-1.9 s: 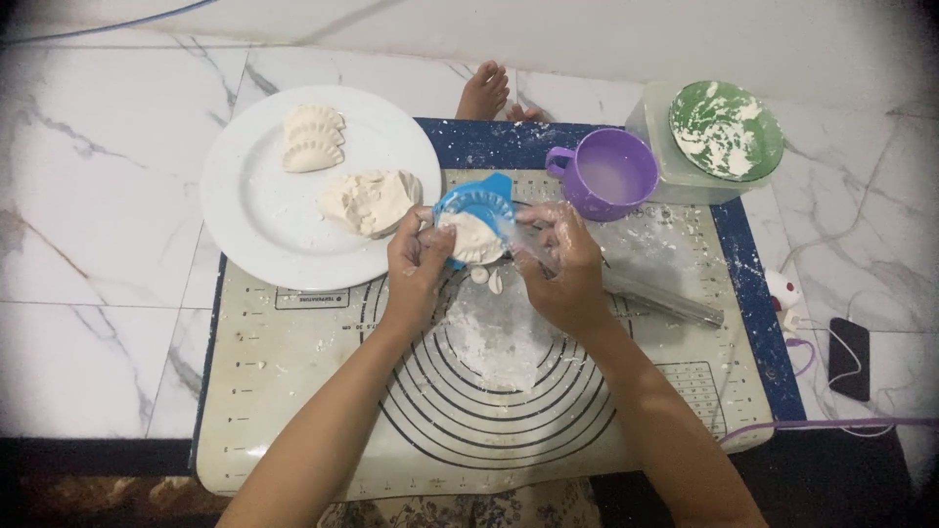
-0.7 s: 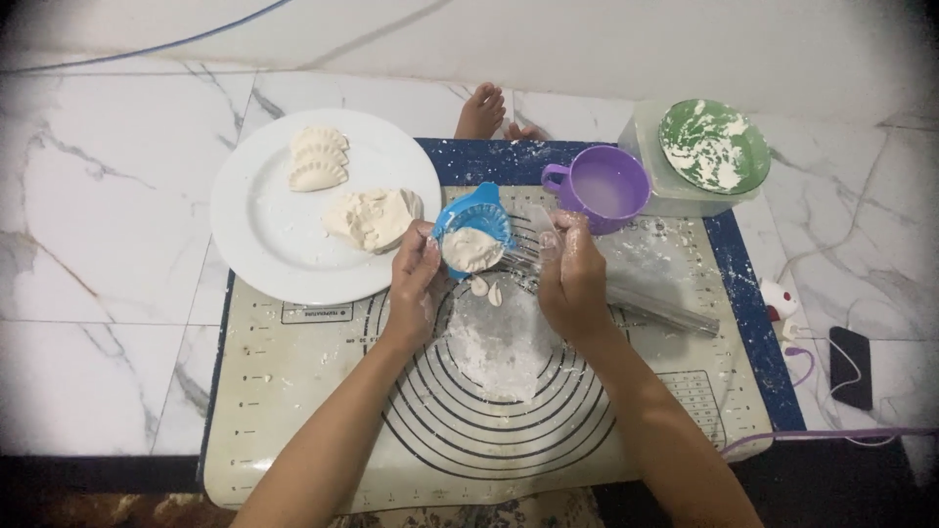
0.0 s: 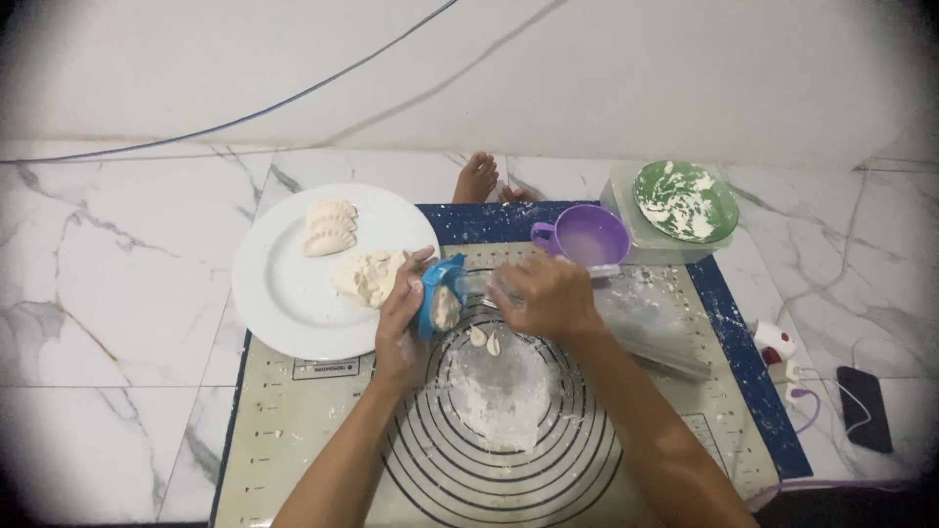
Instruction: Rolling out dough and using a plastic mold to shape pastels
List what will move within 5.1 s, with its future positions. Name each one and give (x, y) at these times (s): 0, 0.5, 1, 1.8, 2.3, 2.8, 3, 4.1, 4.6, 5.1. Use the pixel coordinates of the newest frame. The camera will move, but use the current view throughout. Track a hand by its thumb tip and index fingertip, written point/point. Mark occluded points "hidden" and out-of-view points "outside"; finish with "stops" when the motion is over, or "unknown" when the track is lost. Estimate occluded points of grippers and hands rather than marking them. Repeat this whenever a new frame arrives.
blue plastic pastel mold: (440, 295) (428, 301) (414, 300) (415, 295) (422, 296) (422, 293) (422, 293) (417, 294) (426, 299) (434, 302)
clear plastic knife: (534, 277) (513, 304) (501, 319) (482, 336) (459, 339) (452, 339) (460, 338) (511, 316) (506, 313) (494, 301)
crimped half-moon dough piece: (445, 308) (424, 311) (410, 308) (411, 303) (417, 304) (423, 302) (419, 300) (420, 301) (426, 307) (445, 366)
left hand: (420, 285)/(439, 267) (392, 278)/(411, 296) (380, 276)/(396, 287) (378, 273)/(399, 282) (389, 271)/(406, 282) (392, 272)/(412, 281) (386, 273)/(404, 281) (382, 268)/(402, 284) (393, 269)/(410, 288) (402, 276)/(428, 285)
right hand: (489, 283)/(505, 277) (471, 307)/(486, 311) (460, 314)/(474, 325) (453, 327)/(465, 336) (454, 326)/(462, 344) (459, 326)/(452, 341) (466, 328)/(452, 317) (487, 300)/(486, 286) (468, 294)/(480, 309) (460, 289)/(482, 285)

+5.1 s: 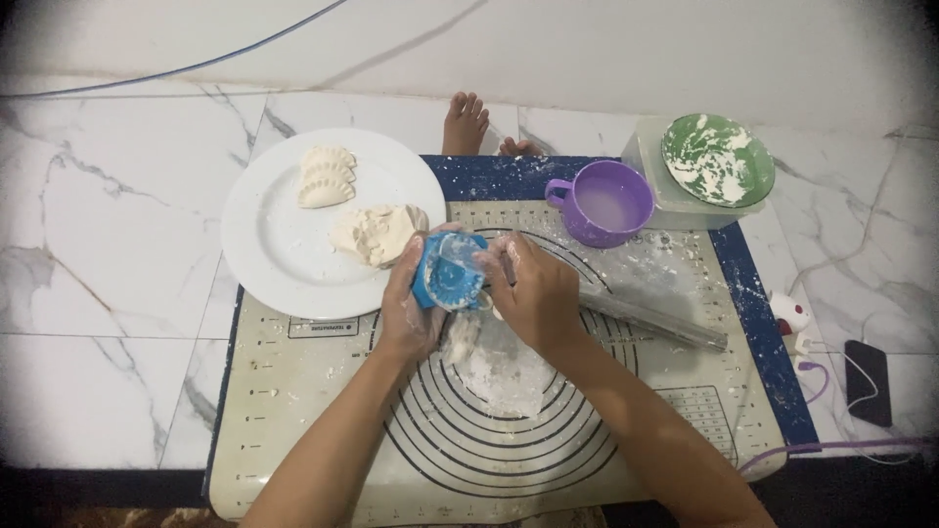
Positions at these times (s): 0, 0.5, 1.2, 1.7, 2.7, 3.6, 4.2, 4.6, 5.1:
blue plastic pastel mold: (449, 270) (443, 271) (447, 266) (441, 269) (445, 276) (446, 274) (450, 282) (446, 286) (454, 290)
clear plastic knife: (511, 273) (513, 283) (535, 273) stops
left hand: (416, 240)/(443, 252) (418, 255)/(444, 245) (411, 250)/(447, 221) (390, 243)/(455, 219) (395, 253)/(444, 223) (409, 255)/(452, 228) (422, 266)/(458, 241) (406, 255)/(456, 238) (422, 249)/(455, 252)
right hand: (476, 257)/(498, 255) (472, 267)/(492, 263) (504, 253)/(506, 248) (500, 251)/(498, 252) (504, 259)/(497, 251) (490, 249)/(502, 255) (500, 261)/(492, 256) (491, 261)/(481, 251) (493, 258)/(484, 252)

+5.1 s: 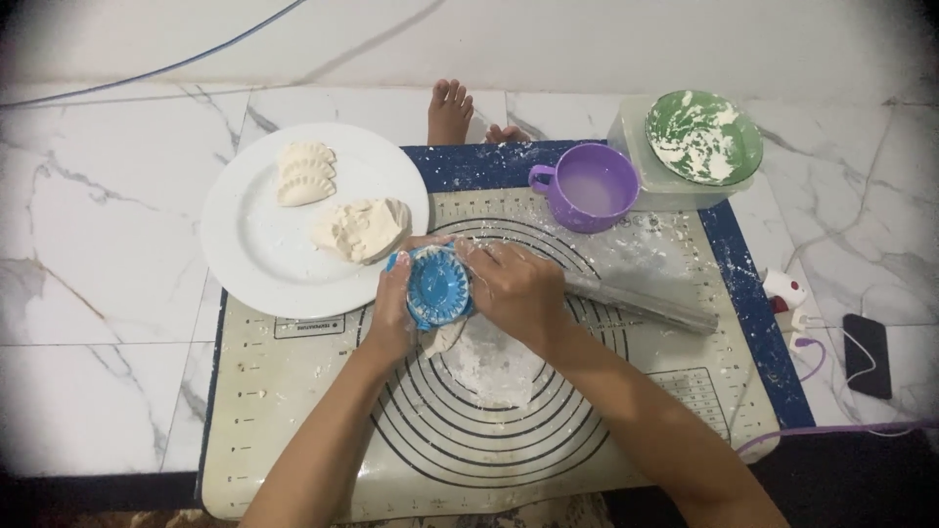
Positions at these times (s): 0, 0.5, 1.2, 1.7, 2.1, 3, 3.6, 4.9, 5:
blue plastic pastel mold: (436, 286) (441, 297) (446, 316) (451, 344) (450, 355) (422, 274) (421, 275) (435, 287) (435, 289)
left hand: (400, 246)/(436, 248) (412, 245)/(459, 270) (415, 253)/(471, 282) (433, 270)/(452, 275) (450, 275)/(470, 302) (405, 251)/(440, 210) (374, 247)/(444, 214) (405, 268)/(445, 227) (407, 267)/(447, 228)
right hand: (473, 253)/(464, 246) (473, 254)/(459, 254) (470, 265)/(458, 269) (460, 291)/(474, 301) (457, 304)/(466, 303) (487, 258)/(472, 246) (467, 266)/(481, 256) (473, 259)/(474, 269) (470, 259)/(473, 270)

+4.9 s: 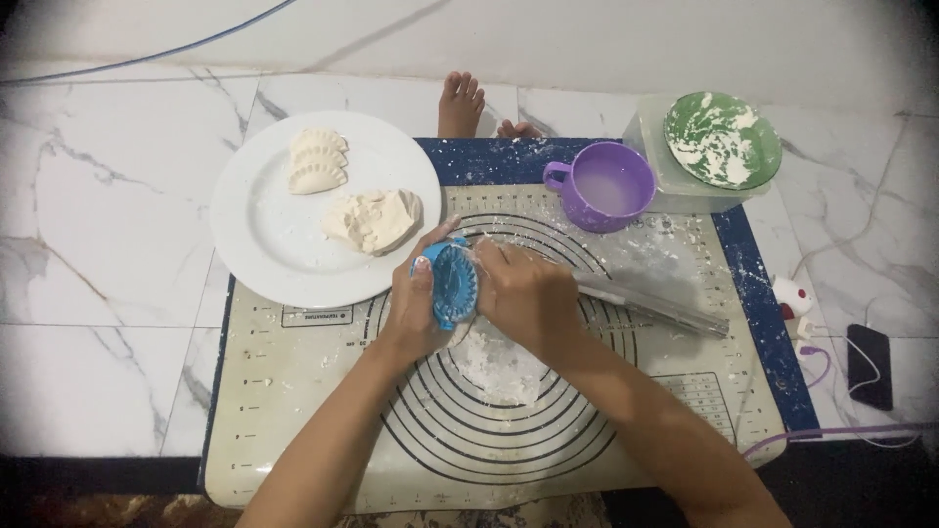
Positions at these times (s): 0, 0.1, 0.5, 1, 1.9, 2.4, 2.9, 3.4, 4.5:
blue plastic pastel mold: (449, 282) (449, 284) (455, 293) (464, 308) (467, 325) (464, 333) (461, 341) (457, 335) (448, 280)
clear plastic knife: (537, 279) (537, 277) (531, 272) (533, 268) (532, 270) (533, 273) (538, 277) (540, 284) (524, 255)
left hand: (420, 262)/(460, 221) (422, 261)/(462, 222) (484, 303)/(446, 248) (454, 255)/(469, 314) (441, 253)/(453, 264) (453, 258)/(455, 266) (458, 259)/(458, 264) (453, 256)/(474, 280) (393, 237)/(472, 239)
right hand: (486, 254)/(488, 264) (483, 255)/(486, 265) (482, 258)/(485, 262) (494, 266)/(489, 264) (482, 275)/(491, 283) (482, 282)/(487, 287) (479, 290)/(487, 297) (467, 302)/(480, 297) (484, 253)/(506, 249)

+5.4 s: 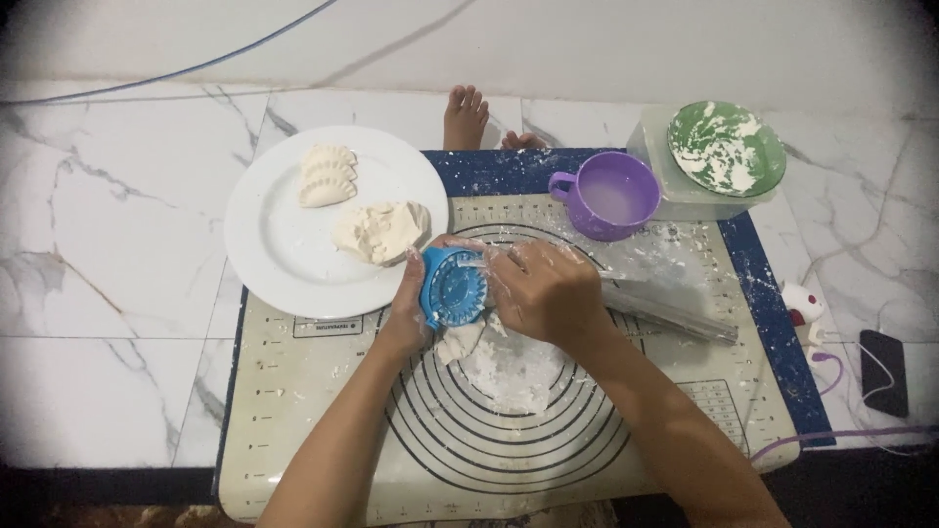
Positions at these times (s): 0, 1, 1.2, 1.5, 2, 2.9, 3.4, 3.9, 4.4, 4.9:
left hand: (401, 246)/(472, 247) (429, 261)/(486, 253) (418, 258)/(478, 252) (419, 259)/(483, 252) (427, 264)/(487, 254) (424, 264)/(484, 257) (432, 264)/(489, 255) (425, 265)/(489, 257) (430, 264)/(493, 259) (411, 257)/(481, 251)
right hand: (493, 267)/(505, 268) (495, 274)/(497, 270) (491, 272)/(502, 269) (478, 280)/(504, 265) (487, 278)/(501, 273) (481, 283)/(497, 267) (479, 285)/(494, 273) (473, 289)/(496, 276) (479, 289)/(493, 282) (477, 290)/(504, 275)

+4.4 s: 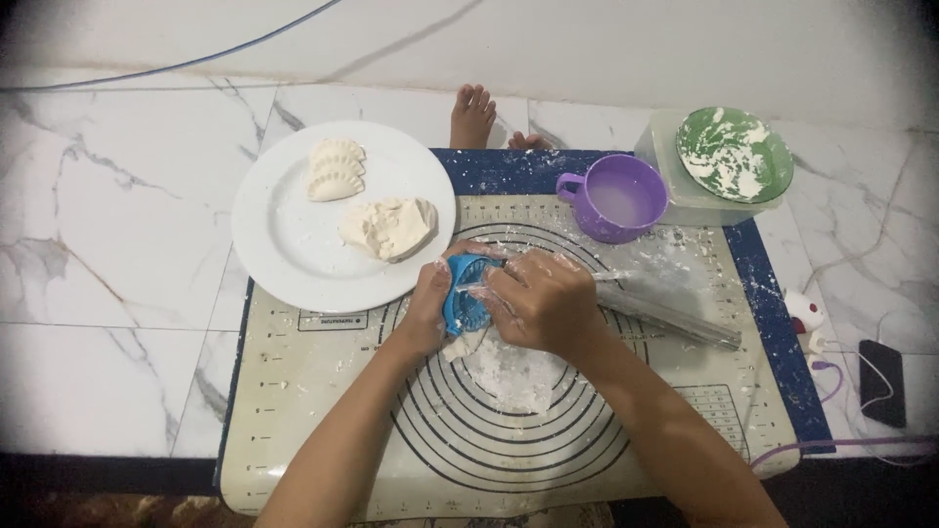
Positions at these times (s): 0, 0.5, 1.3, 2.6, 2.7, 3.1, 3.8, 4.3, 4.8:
blue plastic pastel mold: (467, 293) (462, 290) (445, 271) (410, 264) (419, 268) (433, 270) (438, 272) (444, 281) (443, 287)
clear plastic knife: (540, 282) (555, 276) (526, 296) (530, 289) (539, 289) stops
left hand: (439, 263)/(501, 259) (420, 255)/(489, 251) (424, 239)/(466, 215) (364, 256)/(405, 229) (371, 253)/(415, 228) (394, 250)/(442, 227) (397, 247)/(449, 224) (423, 262)/(461, 242) (437, 269)/(463, 248)
right hand: (487, 289)/(500, 282) (484, 290)/(511, 275) (473, 298)/(489, 297) (478, 277)/(491, 285) (473, 279)/(494, 282) (475, 282)/(501, 271) (489, 262)/(503, 255) (487, 266)/(492, 266) (494, 263)/(492, 267)

